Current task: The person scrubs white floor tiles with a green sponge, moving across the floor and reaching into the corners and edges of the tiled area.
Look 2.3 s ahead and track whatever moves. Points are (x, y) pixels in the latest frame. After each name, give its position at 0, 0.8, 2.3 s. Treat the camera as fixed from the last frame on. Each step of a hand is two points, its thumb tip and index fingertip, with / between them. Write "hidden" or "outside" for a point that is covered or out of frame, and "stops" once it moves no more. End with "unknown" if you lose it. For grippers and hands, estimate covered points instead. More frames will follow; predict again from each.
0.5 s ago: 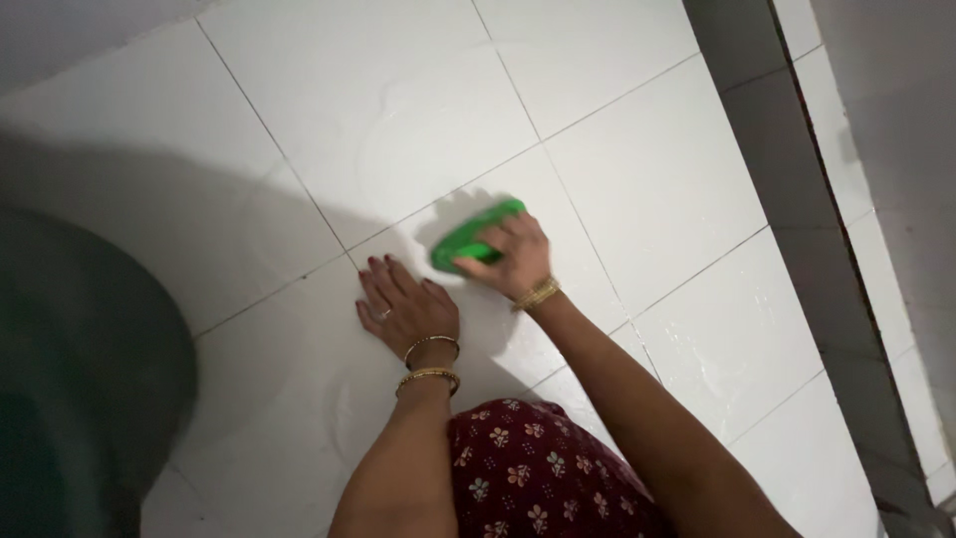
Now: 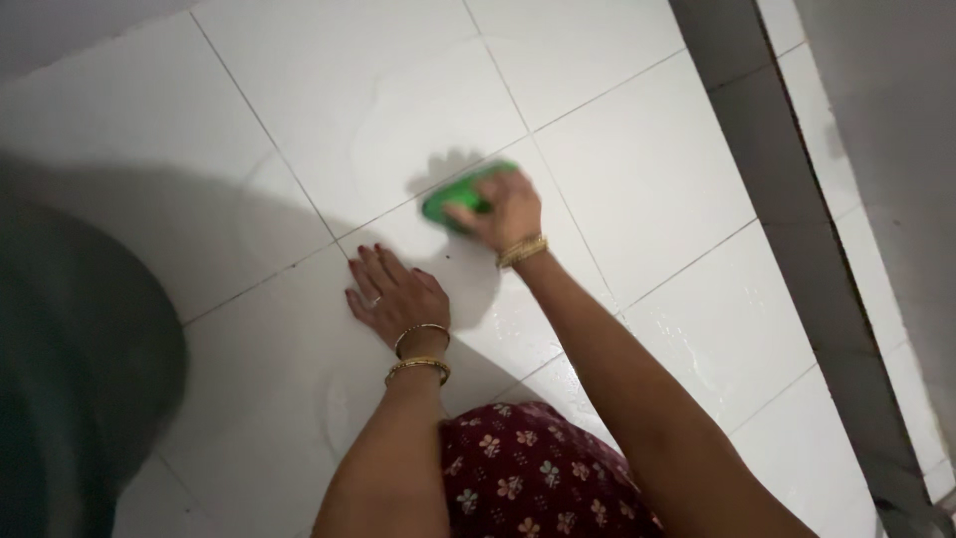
green scrub brush: (468, 196) (554, 249) (608, 279)
left hand: (416, 274)/(379, 248) (419, 273)/(374, 244) (488, 341)/(475, 307)
right hand: (456, 207)/(483, 188) (540, 245)/(564, 240) (615, 269)/(618, 256)

